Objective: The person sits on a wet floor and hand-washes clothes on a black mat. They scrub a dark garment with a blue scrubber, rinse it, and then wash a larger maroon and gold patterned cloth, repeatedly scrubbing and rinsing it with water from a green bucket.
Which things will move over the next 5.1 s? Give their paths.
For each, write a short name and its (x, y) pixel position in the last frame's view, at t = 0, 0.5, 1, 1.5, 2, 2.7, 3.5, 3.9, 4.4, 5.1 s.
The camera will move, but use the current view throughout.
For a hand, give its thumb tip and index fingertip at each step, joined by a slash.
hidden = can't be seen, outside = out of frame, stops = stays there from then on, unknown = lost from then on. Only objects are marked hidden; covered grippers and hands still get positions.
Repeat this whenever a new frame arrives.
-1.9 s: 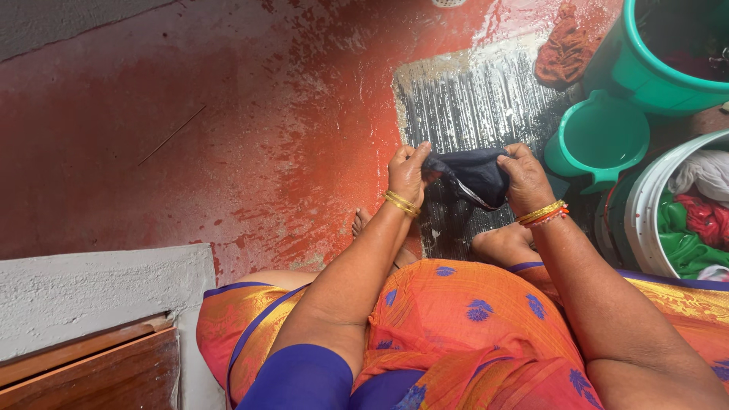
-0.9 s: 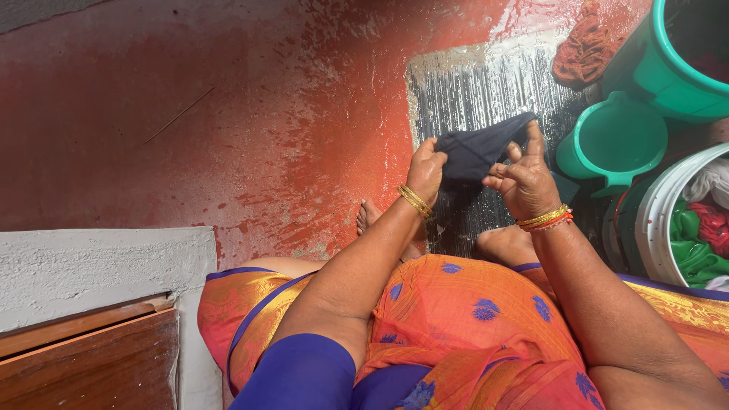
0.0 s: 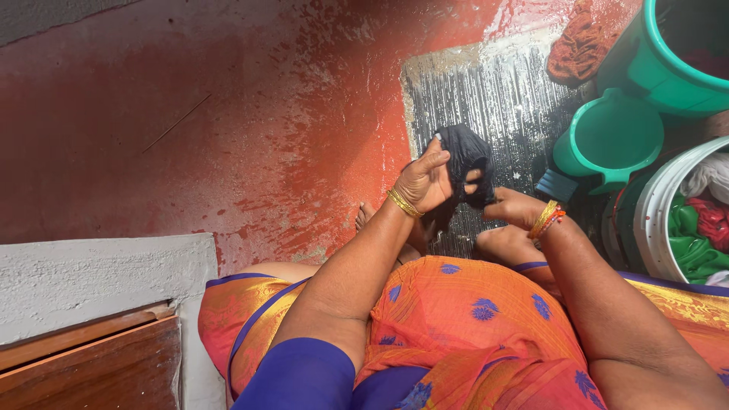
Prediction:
dark garment with white trim: (468, 157) (479, 161) (501, 162) (466, 170) (461, 194) (482, 117) (443, 160) (442, 143) (445, 146) (431, 135)
blue ridged scrubber bar: (556, 186) (556, 186) (556, 186) (556, 186) (556, 186) (556, 186) (514, 196) (460, 166) (434, 172) (442, 141)
left hand: (447, 153)/(461, 132) (418, 156)/(418, 160) (413, 175)/(414, 176) (380, 144)/(389, 151) (409, 207)/(404, 195) (393, 129)/(406, 117) (420, 190)/(424, 184) (432, 195)/(429, 171) (426, 199)/(419, 160) (421, 203)/(417, 165)
right hand: (482, 211)/(464, 196) (541, 137)/(538, 145) (577, 126)/(585, 111) (547, 163)/(548, 145) (541, 204)/(544, 188) (573, 120)/(573, 117) (522, 208)/(518, 184) (461, 180)/(462, 151) (572, 136)/(569, 137) (433, 161)/(434, 144)

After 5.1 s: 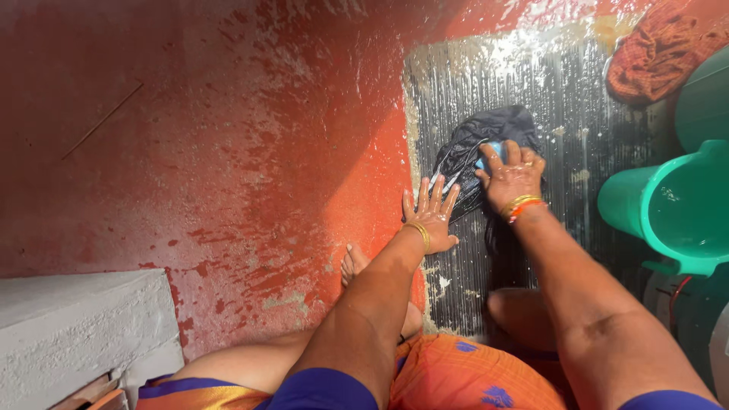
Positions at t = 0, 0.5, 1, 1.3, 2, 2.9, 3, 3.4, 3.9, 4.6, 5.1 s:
dark garment with white trim: (476, 146) (494, 169) (492, 158) (500, 150) (491, 164) (504, 178) (508, 178) (501, 175) (479, 182) (488, 182) (487, 200)
blue ridged scrubber bar: (491, 156) (467, 230) (543, 144) (482, 133) (511, 184) (487, 240) (484, 247) (597, 253) stops
left hand: (454, 243)/(452, 187) (459, 246)/(458, 182) (458, 251)/(460, 184) (459, 251)/(457, 188) (459, 250)/(462, 181) (466, 202)/(454, 176) (471, 220)/(463, 180) (461, 233)/(460, 186) (460, 224)/(461, 190) (464, 151)/(450, 139) (487, 192)/(487, 180)
right hand: (475, 182)/(479, 156) (465, 244)/(460, 217) (508, 166)/(517, 148) (471, 160)/(470, 141) (504, 201)/(499, 178) (435, 263)/(433, 249) (457, 266)/(458, 250) (546, 226)/(541, 206) (483, 189)/(485, 162) (508, 161)/(511, 158) (478, 188)/(482, 176)

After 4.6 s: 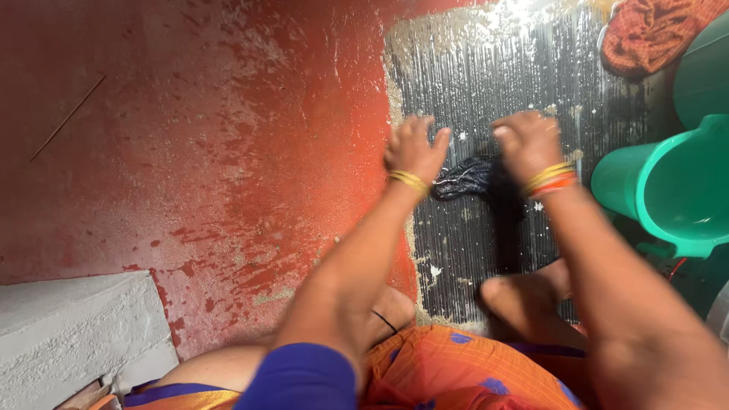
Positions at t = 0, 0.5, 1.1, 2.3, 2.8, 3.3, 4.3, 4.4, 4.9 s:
dark garment with white trim: (469, 177) (469, 195) hidden hidden hidden hidden hidden hidden hidden
left hand: (442, 146)/(428, 135) (468, 187)/(468, 175) (461, 192)/(460, 166) (458, 185)/(454, 177) (456, 200)/(451, 192) (452, 226)/(450, 216) (453, 261)/(449, 238) (452, 246)/(451, 221) (458, 227)/(455, 207)
right hand: (488, 154)/(491, 151) (460, 183)/(463, 171) (454, 192)/(460, 184) (457, 188)/(458, 180) (454, 201)/(461, 194) (450, 222)/(458, 213) (446, 260)/(448, 243) (448, 246)/(451, 232) (451, 226)/(453, 213)

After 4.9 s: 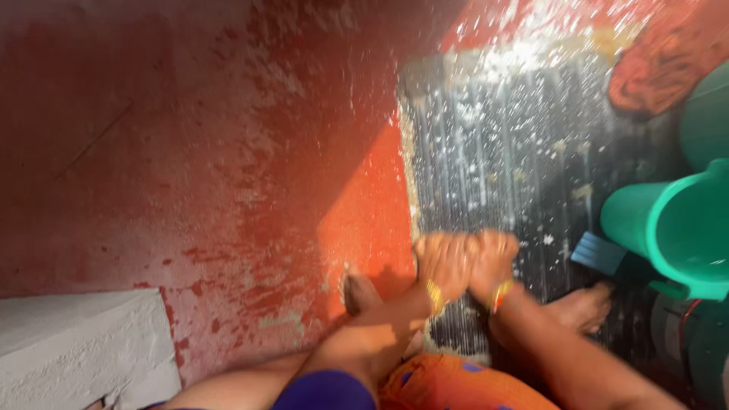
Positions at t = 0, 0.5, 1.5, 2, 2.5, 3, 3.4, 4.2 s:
left hand: (467, 250)/(464, 230) (471, 238)/(469, 218) (466, 230)/(462, 209) (466, 243)/(464, 223) (467, 249)/(468, 225) (472, 237)/(469, 216) (480, 254)/(479, 233) (471, 223)/(468, 213)
right hand: (460, 248)/(462, 235) (464, 235)/(471, 223) (463, 227)/(465, 211) (463, 246)/(466, 229) (465, 246)/(474, 228) (470, 235)/(476, 225) (467, 248)/(469, 237) (464, 228)/(468, 221)

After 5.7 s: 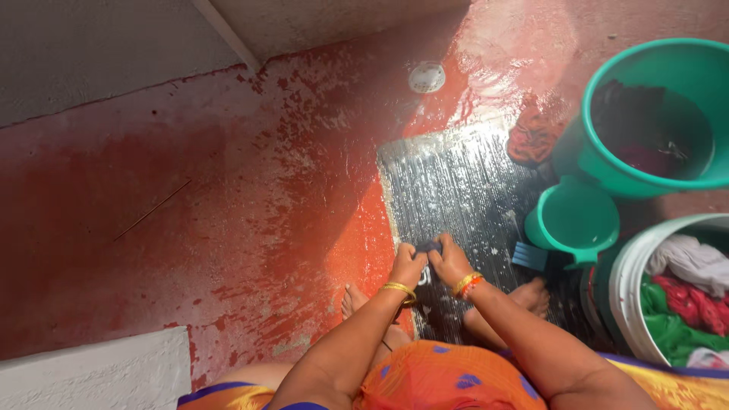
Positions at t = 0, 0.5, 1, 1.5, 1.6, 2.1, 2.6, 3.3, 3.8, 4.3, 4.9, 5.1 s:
dark garment with white trim: (427, 248) (436, 232) (441, 211) (446, 193) (448, 197) (458, 240) (461, 260) (430, 253) (463, 280) (441, 243) (466, 240) (465, 244)
left hand: (426, 254)/(417, 252) (455, 258)/(457, 244) (457, 236)/(444, 230) (439, 207)/(437, 201) (437, 219)/(435, 209) (439, 247)/(438, 238) (441, 273)/(439, 246) (391, 220)/(399, 218) (460, 284)/(463, 272) (362, 242)/(365, 242) (388, 256)/(376, 236) (378, 254)/(371, 237)
right hand: (432, 248)/(436, 240) (453, 281)/(445, 238) (453, 222)/(452, 211) (456, 200)/(453, 184) (455, 212)/(450, 179) (470, 260)/(476, 239) (474, 262)/(477, 247) (496, 268)/(494, 262) (475, 266)/(474, 255) (516, 248)/(516, 238) (565, 221)/(555, 209) (574, 222)/(562, 207)

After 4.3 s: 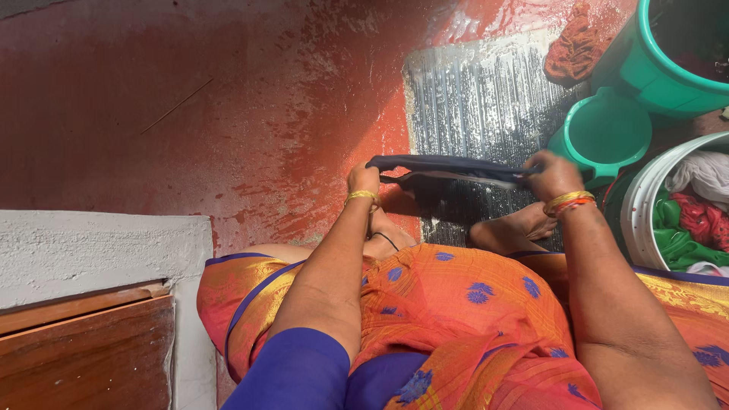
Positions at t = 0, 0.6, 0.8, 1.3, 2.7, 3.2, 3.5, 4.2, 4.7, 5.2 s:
dark garment with white trim: (450, 170) (474, 165) (473, 167) (464, 139) (452, 169) (448, 162) (435, 166) (436, 144) (440, 151) (440, 155)
green plastic mug: (604, 131) (604, 131) (604, 131) (604, 131) (534, 150) (557, 128) stops
left hand: (374, 167)/(377, 169) (398, 177)/(388, 159) (389, 174)/(383, 160) (415, 171)/(423, 154) (460, 176)/(461, 155) (424, 193)/(423, 162) (437, 193)/(419, 164) (445, 152)/(427, 133) (446, 160)/(442, 141) (443, 161)/(437, 142)
right hand: (523, 175)/(524, 166) (574, 149)/(566, 138) (583, 148)/(573, 132) (533, 159)/(527, 140) (519, 188)/(516, 174) (517, 151)/(520, 124) (455, 161)/(451, 150) (434, 154)/(436, 133) (437, 172)/(438, 158) (436, 169)/(440, 156)

